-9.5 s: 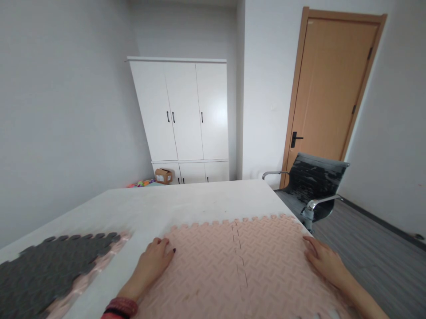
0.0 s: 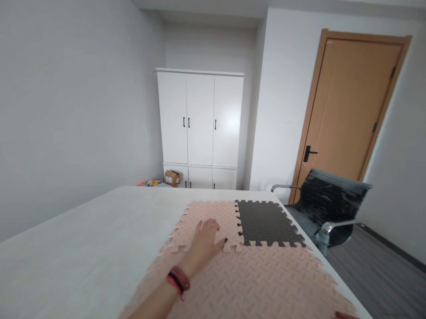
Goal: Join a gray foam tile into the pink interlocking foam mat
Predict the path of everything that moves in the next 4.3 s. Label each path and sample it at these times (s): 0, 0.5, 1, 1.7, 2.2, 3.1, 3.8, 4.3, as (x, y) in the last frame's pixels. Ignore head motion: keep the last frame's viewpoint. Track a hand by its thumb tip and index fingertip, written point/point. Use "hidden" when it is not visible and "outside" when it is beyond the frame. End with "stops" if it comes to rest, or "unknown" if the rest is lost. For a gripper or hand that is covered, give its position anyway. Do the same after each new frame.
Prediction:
left hand: (224, 240)/(220, 232) (174, 246)/(174, 235) (175, 239)/(179, 228) (176, 238)/(173, 235) (181, 245)/(189, 239) (185, 252)/(189, 241) (210, 248)/(212, 250) (226, 249)/(227, 251)

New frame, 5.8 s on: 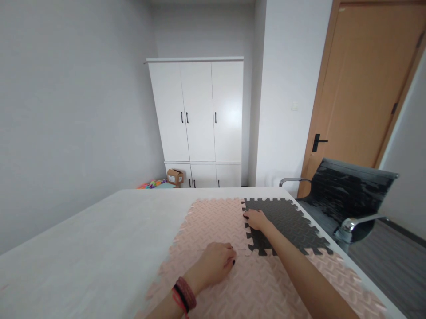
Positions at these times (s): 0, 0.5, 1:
right hand: (244, 222)/(244, 217) (239, 214)/(240, 208) (240, 209)/(242, 206)

